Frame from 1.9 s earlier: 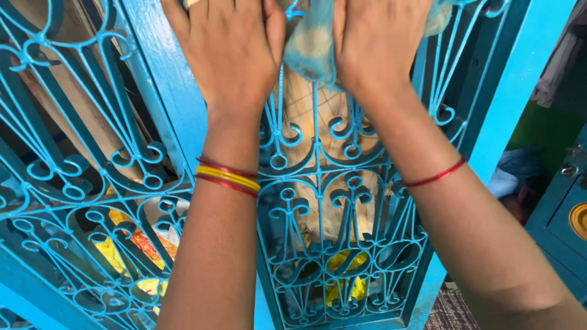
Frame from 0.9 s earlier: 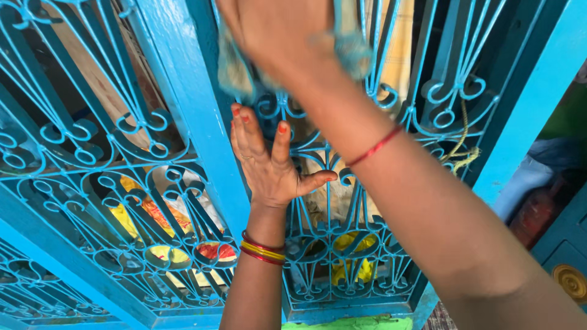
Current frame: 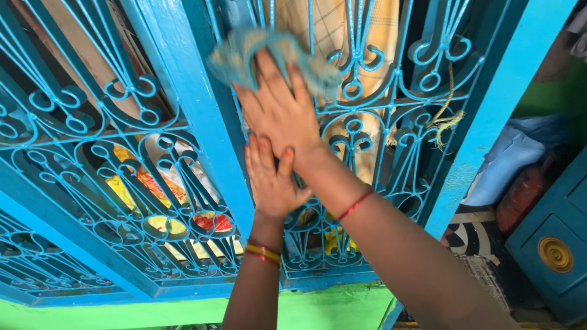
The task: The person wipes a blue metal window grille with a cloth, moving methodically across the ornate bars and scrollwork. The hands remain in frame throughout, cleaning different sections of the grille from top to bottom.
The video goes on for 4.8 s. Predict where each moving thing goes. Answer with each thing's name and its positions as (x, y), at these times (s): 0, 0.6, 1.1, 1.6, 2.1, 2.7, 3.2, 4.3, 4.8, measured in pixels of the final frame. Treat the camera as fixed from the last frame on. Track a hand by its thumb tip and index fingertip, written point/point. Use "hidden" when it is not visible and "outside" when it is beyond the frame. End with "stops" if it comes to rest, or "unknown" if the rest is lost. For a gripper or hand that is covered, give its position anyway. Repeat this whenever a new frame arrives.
blue and beige spotted cloth: (271, 62) (317, 215) (308, 205) (297, 177) (316, 141) (329, 183) (345, 206) (371, 140) (373, 217)
left hand: (320, 177)/(289, 148) (307, 240)/(290, 214) (291, 204)/(279, 192) (287, 196)/(275, 179) (307, 174)/(299, 151) (324, 205)/(321, 191) (339, 223)/(336, 206) (360, 161)/(352, 136) (362, 231)/(357, 216)
right hand: (246, 107)/(242, 82) (310, 236)/(300, 220) (334, 187)/(332, 175) (286, 194)/(286, 170) (308, 164)/(313, 141) (331, 199)/(336, 179) (346, 214)/(350, 198) (372, 156)/(391, 135) (364, 227)/(368, 212)

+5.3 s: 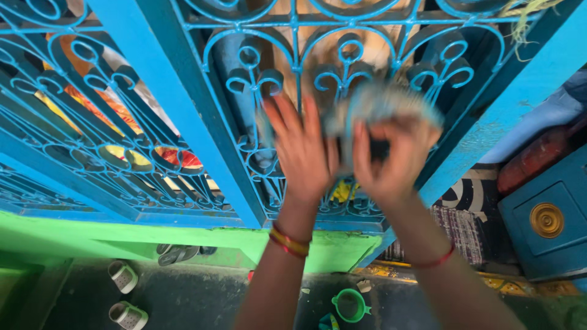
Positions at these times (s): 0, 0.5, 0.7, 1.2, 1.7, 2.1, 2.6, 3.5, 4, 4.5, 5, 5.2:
blue and beige spotted cloth: (376, 112) (339, 98) (332, 130) (323, 178) (319, 218) (320, 226) (272, 202) (249, 206) (192, 207) (245, 207) (196, 201) (220, 201)
left hand: (330, 136)/(306, 98) (310, 105)/(289, 67) (309, 142)/(293, 113) (304, 186)/(295, 165) (301, 230)/(295, 201) (293, 241)/(295, 223) (238, 203)/(222, 196) (247, 221)/(238, 207) (175, 214)/(168, 208) (231, 213)/(228, 197) (179, 205)/(170, 189) (206, 213)/(208, 204)
right hand: (359, 128)/(374, 128) (311, 111)/(323, 80) (311, 144)/(316, 123) (304, 185)/(306, 176) (308, 234)/(306, 222) (313, 243)/(314, 231) (276, 212)/(280, 199) (246, 214)/(249, 207) (180, 218)/(182, 213) (237, 215)/(243, 200) (188, 210)/(190, 195) (213, 208)/(216, 194)

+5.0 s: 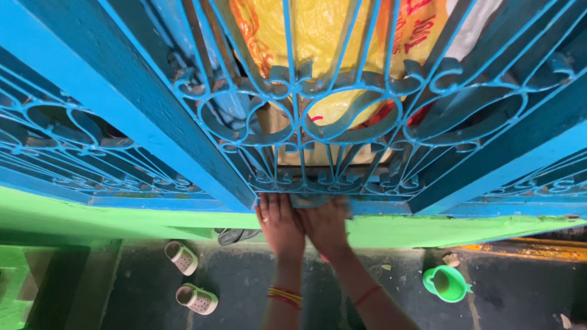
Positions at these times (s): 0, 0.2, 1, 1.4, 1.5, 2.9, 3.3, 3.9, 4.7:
blue and beige spotted cloth: (316, 202) (356, 202) (357, 176) (340, 196) (330, 192) outside outside hidden (468, 111)
left hand: (296, 208)/(285, 191) (337, 218)/(340, 206) (324, 180)/(321, 166) (318, 193)/(315, 177) (310, 195)/(306, 177) unknown
right hand: (306, 213)/(307, 196) (346, 210)/(351, 194) (331, 177)/(342, 159) (324, 203)/(329, 190) (317, 201)/(323, 190) outside outside unknown

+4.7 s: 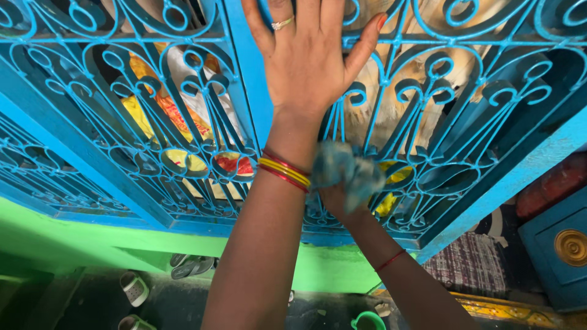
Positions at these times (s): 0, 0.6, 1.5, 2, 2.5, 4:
blue and beige spotted cloth: (347, 174) (353, 164) (394, 122) (368, 173) (358, 184) (353, 179)
left hand: (374, 14)/outside (379, 10)/outside (366, 56)/(361, 3) (365, 61)/(364, 7) (366, 66)/(365, 11) (366, 69)/(366, 18)
right hand: (317, 182)/(321, 162) (313, 184)/(314, 165) (348, 118)/(355, 94) (345, 188)/(346, 172) (325, 196)/(333, 178) (330, 191)/(334, 172)

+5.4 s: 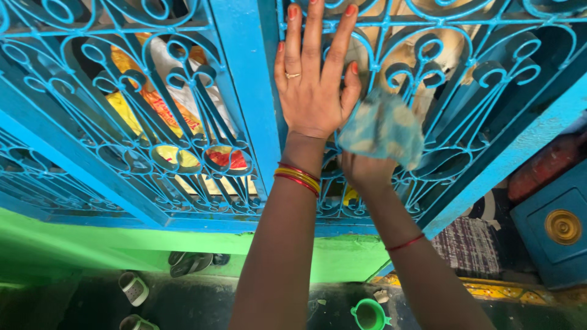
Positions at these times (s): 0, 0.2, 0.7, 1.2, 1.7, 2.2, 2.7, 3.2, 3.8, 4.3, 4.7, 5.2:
blue and beige spotted cloth: (382, 128) (375, 151) (450, 34) (411, 67) (412, 116) (418, 146) (412, 164) (403, 189) (372, 247) (359, 245) (381, 248) (360, 246)
left hand: (348, 62)/(349, 16) (352, 63)/(351, 17) (345, 83)/(344, 40) (342, 102)/(349, 67) (357, 135)/(361, 110) (374, 146)/(379, 122) (371, 147)/(387, 124) (379, 165)/(381, 142) (335, 254)/(346, 228) (326, 273)/(327, 242) (339, 280)/(335, 243) (354, 279)/(342, 242)
right hand: (342, 136)/(352, 116) (347, 167)/(348, 148) (384, 25)/(404, 8) (365, 80)/(378, 58) (370, 124)/(379, 109) (381, 145)/(393, 131) (377, 158)/(392, 139) (377, 191)/(381, 181) (357, 254)/(368, 251) (350, 256)/(343, 244) (379, 256)/(387, 240) (360, 261)/(357, 243)

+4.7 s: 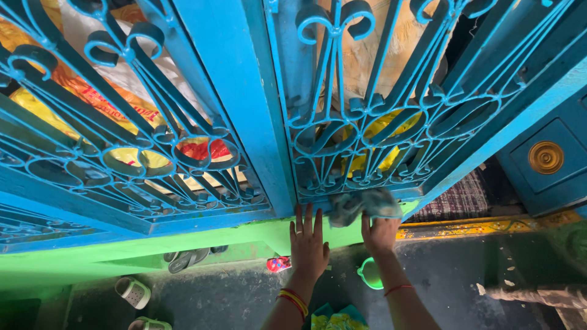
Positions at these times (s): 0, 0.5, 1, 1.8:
blue and beige spotted cloth: (365, 206) (343, 207) (392, 211) (395, 215)
left hand: (326, 245)/(317, 209) (340, 241)/(325, 207) (366, 241)/(368, 210) (373, 230)/(371, 224)
right hand: (363, 215)/(370, 198) (345, 221)/(340, 205) (380, 220)/(386, 207) (384, 224)/(393, 209)

